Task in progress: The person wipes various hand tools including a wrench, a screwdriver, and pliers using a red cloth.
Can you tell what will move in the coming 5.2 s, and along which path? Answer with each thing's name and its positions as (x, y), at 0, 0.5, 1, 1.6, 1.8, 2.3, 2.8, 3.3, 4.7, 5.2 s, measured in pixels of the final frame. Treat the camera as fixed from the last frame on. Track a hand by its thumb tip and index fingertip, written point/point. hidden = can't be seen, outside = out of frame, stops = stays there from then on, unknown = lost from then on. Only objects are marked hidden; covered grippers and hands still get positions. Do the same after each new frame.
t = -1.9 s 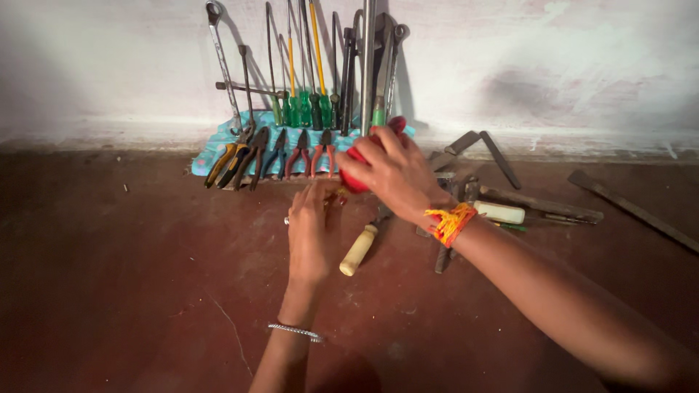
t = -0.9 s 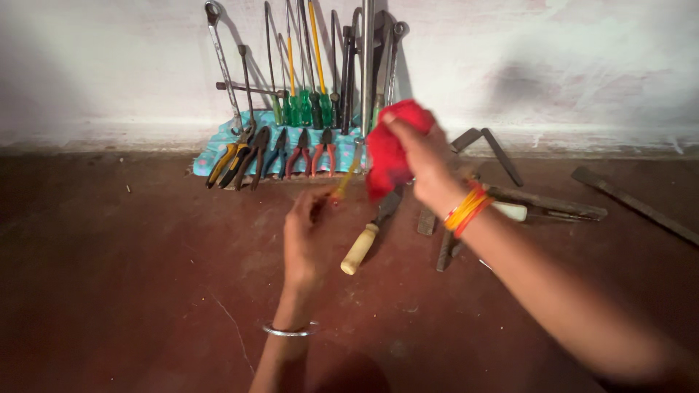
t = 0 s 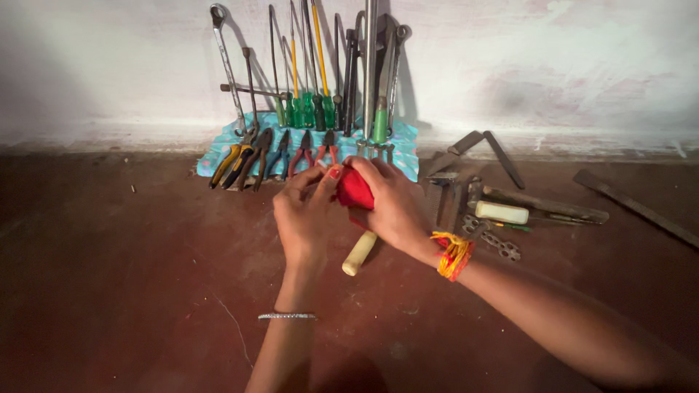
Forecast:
red cloth: (356, 188) (369, 194) (373, 193) (350, 190) (353, 186) (369, 215) (343, 191) (360, 213) (359, 186) (363, 180)
small yellow tester screwdriver: (326, 180) (326, 182) (327, 184) (309, 178) (322, 185) (329, 185) (322, 184) (316, 184) hidden (338, 200)
left hand: (333, 174)/(332, 171) (289, 174)/(300, 164) (303, 183)/(299, 163) (308, 175)/(309, 179) (309, 182)/(314, 171) (311, 173)/(316, 152) (305, 177)/(305, 172) (289, 172)/(292, 146) (330, 204)/(329, 159) (344, 203)/(332, 185)
right hand: (350, 213)/(351, 162) (351, 206)/(346, 170) (368, 173)/(362, 164) (362, 216)/(329, 173) (350, 208)/(342, 157) (361, 184)/(347, 188) (366, 211)/(336, 165) (353, 196)/(340, 185) (368, 190)/(348, 165) (378, 187)/(353, 162)

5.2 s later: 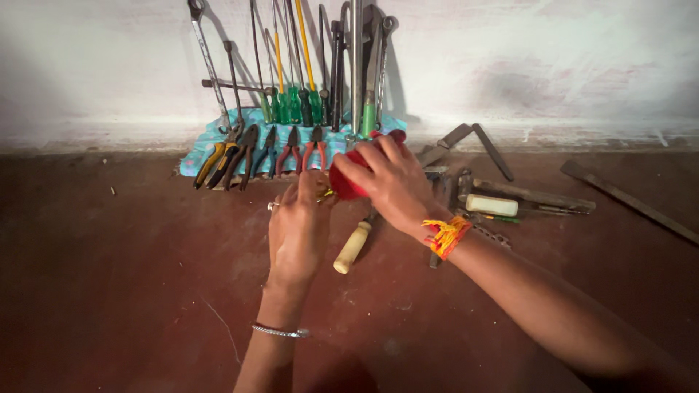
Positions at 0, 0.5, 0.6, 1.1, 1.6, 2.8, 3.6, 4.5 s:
red cloth: (352, 174) (342, 184) (340, 189) (351, 175) (370, 162) (356, 181) (367, 166) (386, 139)
small yellow tester screwdriver: (327, 194) (315, 200) (312, 201) (326, 200) (328, 202) (330, 202) (314, 191) (321, 189)
left hand: (333, 197)/(320, 179) (312, 208)/(307, 172) (312, 207)/(306, 176) (330, 201)/(326, 185) (309, 202)/(327, 210) (330, 206)/(327, 191) (294, 198)/(293, 178) (302, 191)/(310, 194)
right hand: (367, 180)/(341, 155) (360, 214)/(327, 173) (356, 203)/(331, 162) (370, 187)/(339, 153) (377, 176)/(360, 137) (373, 191)/(345, 166) (375, 187)/(356, 153) (389, 154)/(379, 125)

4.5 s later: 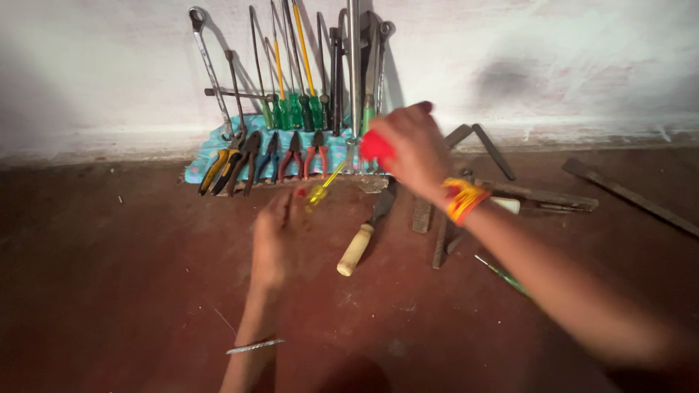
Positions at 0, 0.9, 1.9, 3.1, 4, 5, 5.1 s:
red cloth: (382, 142) (398, 166) (366, 174) (395, 204) (404, 226) (412, 218) (412, 218)
small yellow tester screwdriver: (319, 193) (323, 185) (342, 200) (367, 192) (361, 186) (350, 157) (349, 156)
left hand: (300, 195)/(308, 198) (314, 203)/(314, 200) (334, 201)/(344, 198) (370, 210)/(373, 199) (367, 205)/(363, 191) (353, 203)/(340, 176) (353, 203)/(341, 177)
right hand: (386, 156)/(374, 128) (391, 147)/(389, 142) (380, 185)/(346, 166) (399, 218)/(390, 184) (388, 201)/(387, 186) (346, 160)/(355, 149) (347, 160)/(353, 150)

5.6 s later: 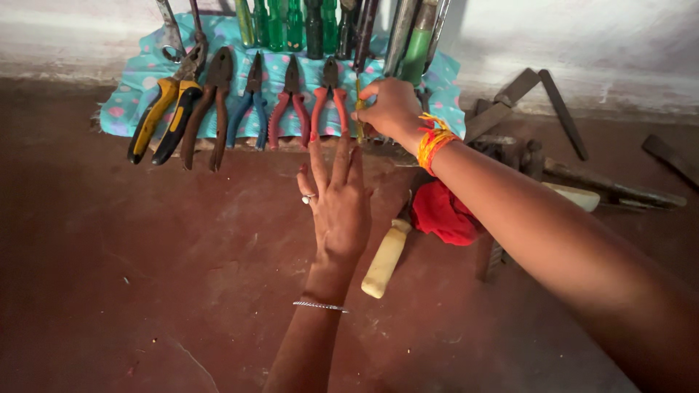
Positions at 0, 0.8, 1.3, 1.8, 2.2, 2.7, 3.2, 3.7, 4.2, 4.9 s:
red cloth: (444, 213) (444, 213) (444, 213) (444, 213) (444, 213) (444, 213) (439, 223) (483, 229) (504, 168) (544, 154)
small green tester screwdriver: hidden hidden (578, 307) (578, 307) (574, 302) (480, 258) (444, 263) (493, 325) (498, 288) (561, 294)
left hand: (370, 189)/(353, 147) (386, 203)/(367, 161) (501, 244)/(503, 191) (521, 267)/(534, 221) (509, 273)/(507, 229) (449, 278)/(452, 253) (422, 274)/(420, 251) (447, 261)/(449, 249) (426, 256)/(445, 239) (470, 276)/(472, 249)
right hand: (357, 118)/(366, 103) (419, 121)/(414, 119) (526, 188)/(520, 179) (530, 266)/(534, 261) (530, 253)/(523, 250) (476, 187)/(466, 196) (449, 239)/(424, 222) (481, 256)/(456, 241) (526, 175)/(522, 122) (571, 103)/(573, 92)

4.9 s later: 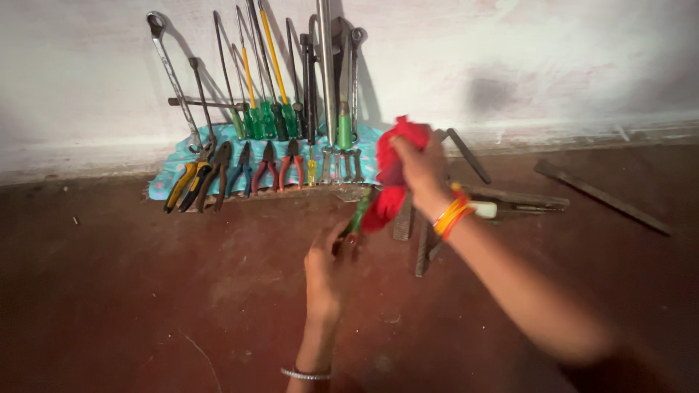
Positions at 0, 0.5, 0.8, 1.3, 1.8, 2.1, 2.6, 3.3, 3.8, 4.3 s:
red cloth: (396, 166) (376, 174) (356, 189) (379, 160) (408, 152) (360, 196) (357, 202) (352, 196) (361, 164) (370, 207)
small green tester screwdriver: (359, 213) (342, 219) (354, 215) (373, 209) (353, 203) (365, 172) (338, 180) (310, 173) (313, 177) (327, 171)
left hand: (354, 234)/(356, 221) (337, 234)/(343, 219) (349, 226)/(360, 220) (362, 232)/(358, 220) (345, 233)/(346, 217) (352, 222)/(351, 213) (338, 190)/(335, 182) (314, 180)/(316, 169) (296, 176)/(295, 168) (316, 177)/(320, 166)
right hand: (395, 137)/(402, 131) (398, 152)/(404, 140) (341, 212)/(383, 159) (383, 147)/(393, 129) (424, 143)/(431, 126) (355, 205)/(350, 178) (356, 218)/(362, 167) (347, 186)/(337, 172) (368, 196)/(357, 147) (352, 187)/(338, 179)

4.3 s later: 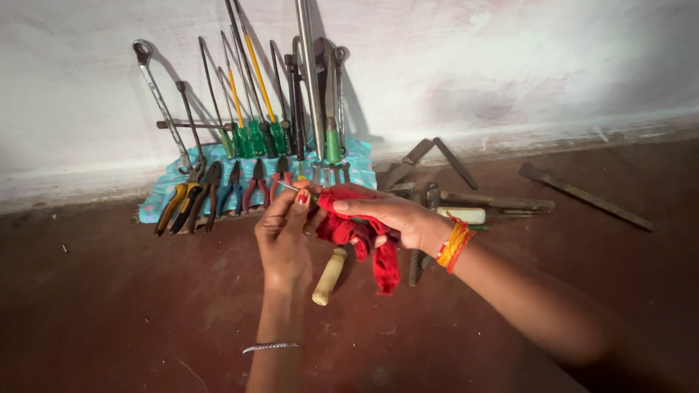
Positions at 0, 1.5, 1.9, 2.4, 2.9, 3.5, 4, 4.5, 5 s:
red cloth: (358, 224) (354, 218) (355, 229) (356, 211) (393, 186) (356, 214) (353, 215) (414, 189) (371, 205)
small green tester screwdriver: (311, 194) (307, 197) (307, 200) (334, 228) (323, 233) (343, 239) (335, 232) (327, 224) (341, 233)
left hand: (302, 199)/(306, 186) (322, 215)/(314, 195) (316, 216)/(303, 196) (342, 230)/(338, 219) (326, 241)/(320, 234) (336, 244)/(331, 236) (336, 238)/(331, 232) (316, 235)/(315, 229) (349, 229)/(345, 225)
right hand: (339, 207)/(325, 198) (350, 218)/(348, 192) (347, 221)/(351, 198) (346, 201)/(355, 186) (386, 170)/(392, 164) (368, 223)/(348, 209) (365, 239)/(336, 221) (408, 171)/(415, 162) (371, 187)/(382, 175)

